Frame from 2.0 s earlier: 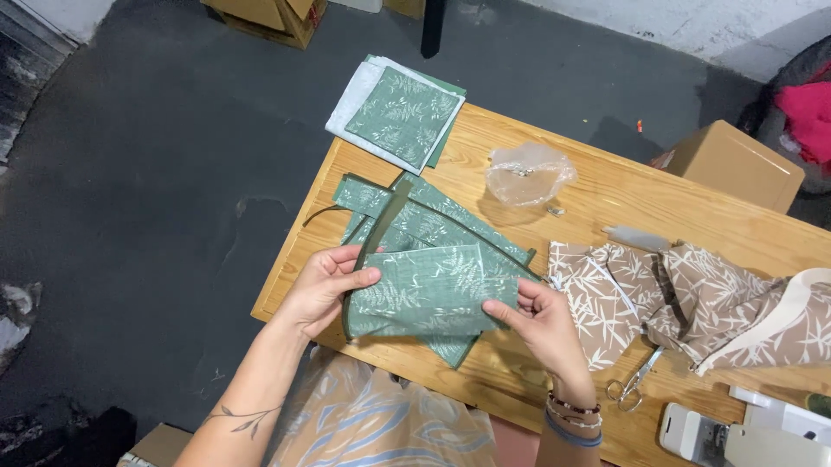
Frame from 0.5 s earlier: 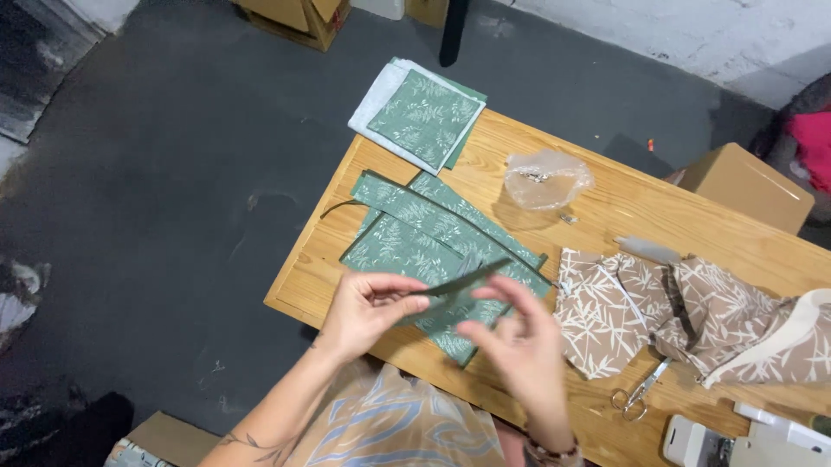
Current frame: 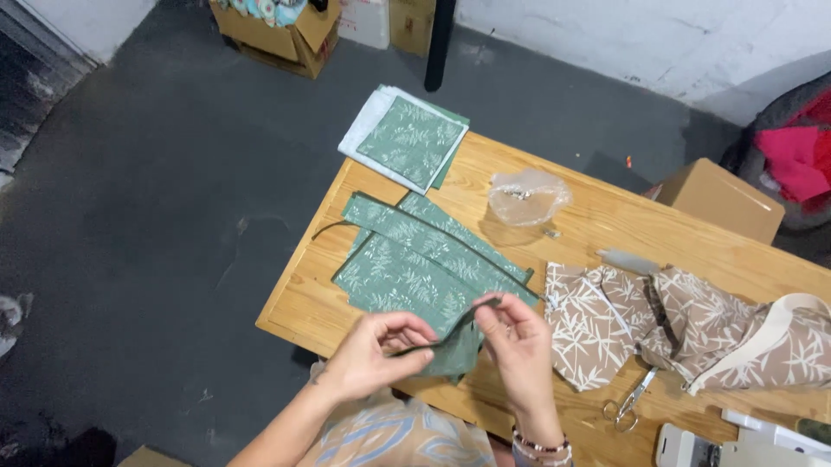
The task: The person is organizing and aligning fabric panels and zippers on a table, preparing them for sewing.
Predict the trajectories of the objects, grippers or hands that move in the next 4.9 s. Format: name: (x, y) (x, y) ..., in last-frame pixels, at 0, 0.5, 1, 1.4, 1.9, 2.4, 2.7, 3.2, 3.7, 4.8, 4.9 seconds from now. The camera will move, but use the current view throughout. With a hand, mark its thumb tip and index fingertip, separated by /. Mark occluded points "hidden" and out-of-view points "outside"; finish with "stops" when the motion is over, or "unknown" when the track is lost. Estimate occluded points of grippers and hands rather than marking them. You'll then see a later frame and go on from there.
green leaf-print fabric piece with zipper: (452, 345) (449, 364) (449, 361) (453, 382) (406, 405) (376, 383) (425, 373) (470, 383) (424, 391) (388, 325) (389, 326)
small metal zipper slider: hidden hidden hidden (516, 356) (465, 384) (450, 364) (493, 354) (538, 357) (491, 371) (445, 364) (445, 355)
left hand: (433, 355)/(437, 345) (466, 336)/(457, 334) (463, 327)/(465, 309) (488, 352)/(484, 347) (447, 377)/(458, 367) (428, 357)/(441, 345) (466, 347)/(459, 343) (520, 351)/(519, 351) (491, 382)/(506, 372) (422, 366)/(438, 362) (408, 367)/(433, 359)
right hand: (478, 313)/(474, 302) (486, 326)/(487, 305) (505, 340)/(505, 328) (510, 359)/(512, 327) (462, 394)/(471, 374) (447, 373)/(446, 390) (497, 361)/(504, 370) (531, 364)/(543, 365) (502, 380)/(504, 380) (456, 366)/(426, 349) (446, 364)/(430, 351)

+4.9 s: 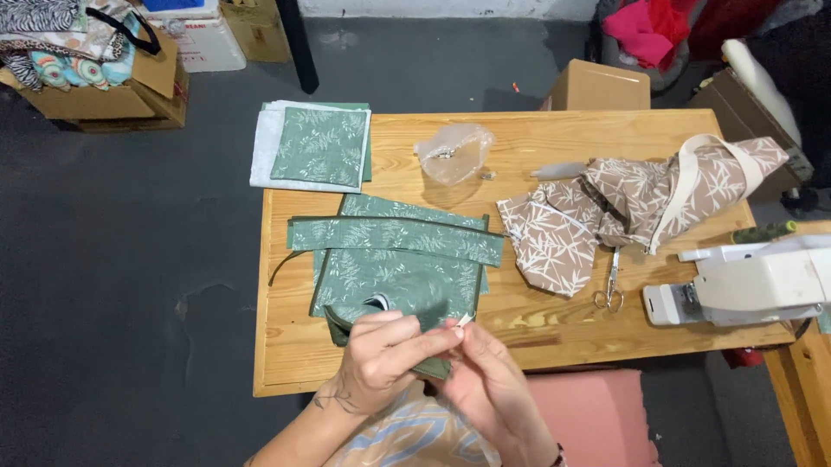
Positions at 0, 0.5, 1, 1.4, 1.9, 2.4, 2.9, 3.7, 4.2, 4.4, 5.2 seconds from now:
green leaf-print fabric piece with zipper: (403, 322) (423, 363) (433, 346) (432, 347) (442, 361) (447, 363) (445, 369) (442, 354) (448, 325) (448, 324) (469, 336)
small metal zipper slider: (462, 322) (474, 332) (476, 330) (470, 337) (466, 327) (468, 314) (459, 316) (471, 331) (475, 294) (477, 277) (485, 255)
left hand: (439, 350)/(458, 330) (432, 321)/(449, 330) (459, 343)/(452, 346) (461, 342)/(459, 340) (454, 327)/(453, 321) (463, 315)/(458, 322) (456, 306)/(460, 307) (468, 323)/(469, 316) (472, 280)/(473, 268) (470, 260)/(475, 247) (492, 235)/(498, 232)
right hand: (464, 330)/(445, 327) (479, 335)/(479, 326) (479, 338)/(488, 328) (479, 347)/(485, 342) (470, 337)/(470, 333) (477, 327)/(470, 328) (473, 333)/(461, 326) (458, 338)/(461, 309) (467, 297)/(468, 294) (475, 286)/(475, 286) (498, 256)/(515, 233)

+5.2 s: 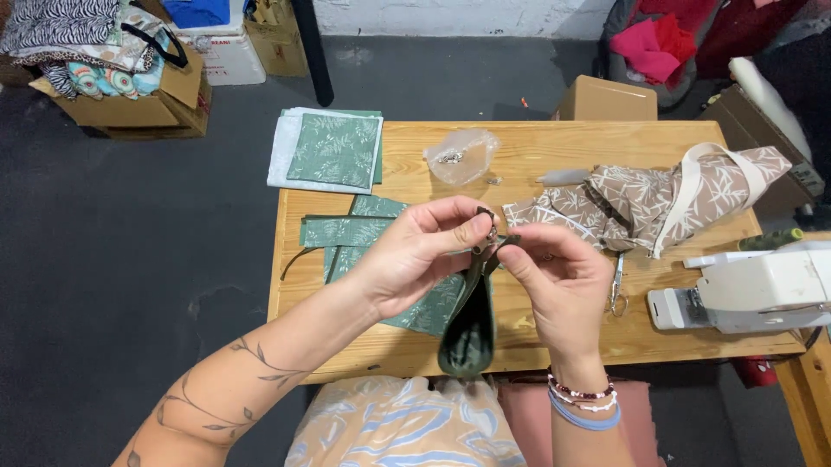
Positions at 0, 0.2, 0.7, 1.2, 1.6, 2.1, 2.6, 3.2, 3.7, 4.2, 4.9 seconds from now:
green leaf-print fabric piece with zipper: (469, 318) (467, 319) (465, 305) (456, 305) (456, 302) (443, 300) (455, 313) (460, 311) (468, 307) (468, 283) (485, 267)
small metal zipper slider: (486, 243) (490, 246) (494, 228) (490, 234) (482, 244) (484, 241) (482, 257) (476, 271) (468, 267) (479, 244) (493, 227)
left hand: (491, 222)/(498, 221) (493, 227)/(497, 221) (499, 203)/(502, 199) (493, 211)/(496, 207) (492, 224)/(491, 211) (486, 232)/(488, 219) (480, 238)/(484, 235) (475, 254)/(483, 252) (464, 246)/(473, 251) (468, 192)/(468, 216) (496, 205)/(487, 121)
right hand: (497, 244)/(514, 224) (497, 242)/(512, 224) (504, 222)/(519, 208) (503, 228)/(510, 217) (493, 240)/(501, 224) (493, 239)/(496, 223) (486, 255)/(491, 240) (485, 263)/(509, 242) (456, 290)/(488, 261) (496, 245)/(481, 250) (506, 225)/(505, 225)

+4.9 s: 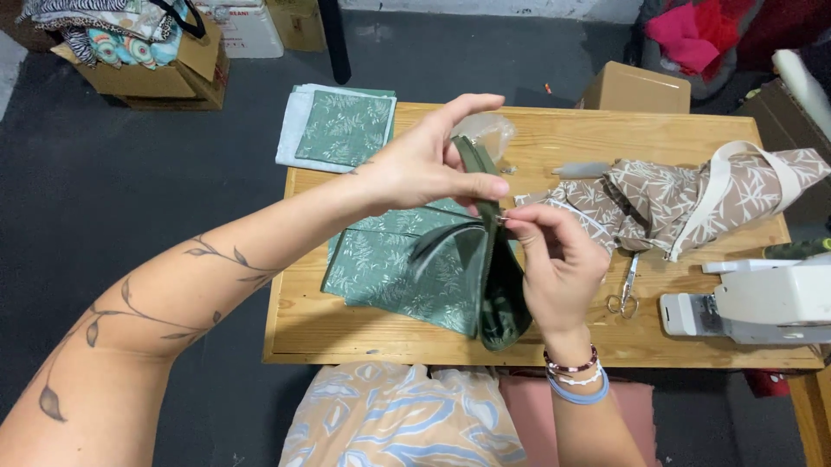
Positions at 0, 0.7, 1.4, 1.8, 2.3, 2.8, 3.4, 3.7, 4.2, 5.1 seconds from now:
green leaf-print fabric piece with zipper: (491, 259) (486, 277) (446, 217) (464, 258) (471, 256) (449, 268) (443, 264) (441, 261) (447, 250) (424, 319)
small metal zipper slider: (503, 218) (507, 233) (565, 259) hidden hidden hidden hidden (562, 278) (559, 262) hidden
left hand: (506, 195)/(505, 104) (505, 229)/(517, 202) (400, 111)/(411, 104) (481, 233)/(497, 219) (436, 257)/(456, 206) (404, 242)/(411, 246) (452, 229)/(441, 221) (410, 202)/(398, 192) (379, 220)/(364, 198) (458, 295)/(475, 234)
right hand: (517, 217)/(515, 216) (526, 224)/(524, 225) (590, 251)/(577, 258) (482, 254)/(497, 214) (533, 234)/(522, 229) (527, 232)/(515, 232) (478, 266)/(482, 250) (527, 278)/(534, 262) (549, 274)/(561, 264) (442, 284)/(468, 236)

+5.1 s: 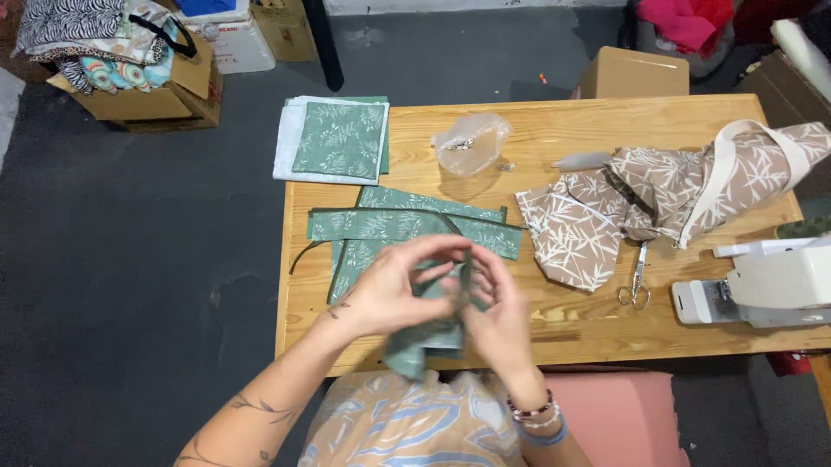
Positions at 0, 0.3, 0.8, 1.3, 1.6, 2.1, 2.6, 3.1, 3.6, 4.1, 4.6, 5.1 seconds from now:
green leaf-print fabric piece with zipper: (428, 331) (455, 315) (457, 279) (427, 293) (427, 298) (418, 298) stops
left hand: (460, 306)/(473, 241) (456, 265)/(478, 252) (450, 253)/(443, 248) (396, 259)/(396, 250) (396, 270)/(393, 251) (412, 291)/(408, 256) (412, 301)/(410, 258) (391, 292)/(405, 261) (366, 333)/(403, 262) (355, 292)/(363, 282) (352, 323)/(350, 325) (343, 326)/(351, 326)
right hand: (445, 293)/(467, 243) (464, 290)/(467, 248) (465, 278)/(477, 259) (490, 279)/(495, 277) (482, 294)/(487, 282) (454, 294)/(457, 277) (405, 295)/(409, 268) (404, 325)/(420, 269) (431, 342)/(437, 280) (400, 301)/(411, 261) (375, 296)/(373, 261) (376, 295)/(373, 261)

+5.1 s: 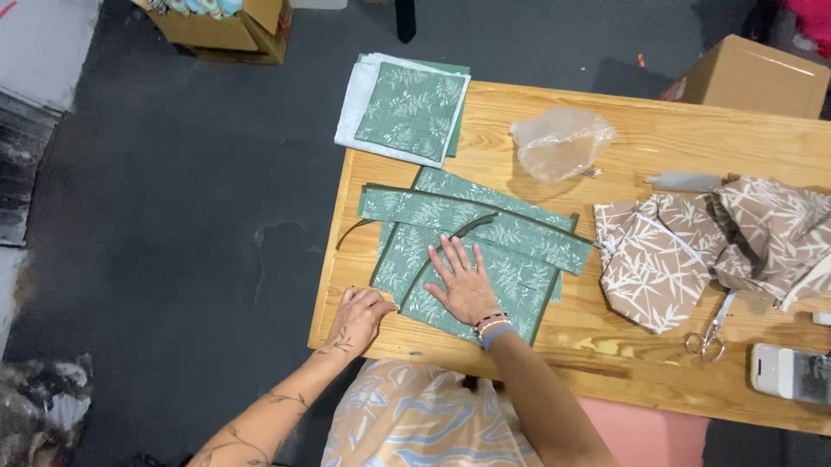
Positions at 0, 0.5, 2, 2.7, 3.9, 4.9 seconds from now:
green leaf-print fabric piece with zipper: (462, 291) (471, 292) (484, 290) (472, 287) (473, 288) (472, 300)
left hand: (386, 308)/(393, 310) (416, 281)/(415, 271) (471, 292)/(473, 253) (478, 349)/(482, 339) (440, 308)/(451, 308) (363, 233)/(369, 241)
right hand: (424, 285)/(427, 248) (543, 318)/(539, 304) (476, 321)/(508, 289) (509, 321)/(530, 311) (514, 320)/(522, 311) (591, 307)/(587, 303)

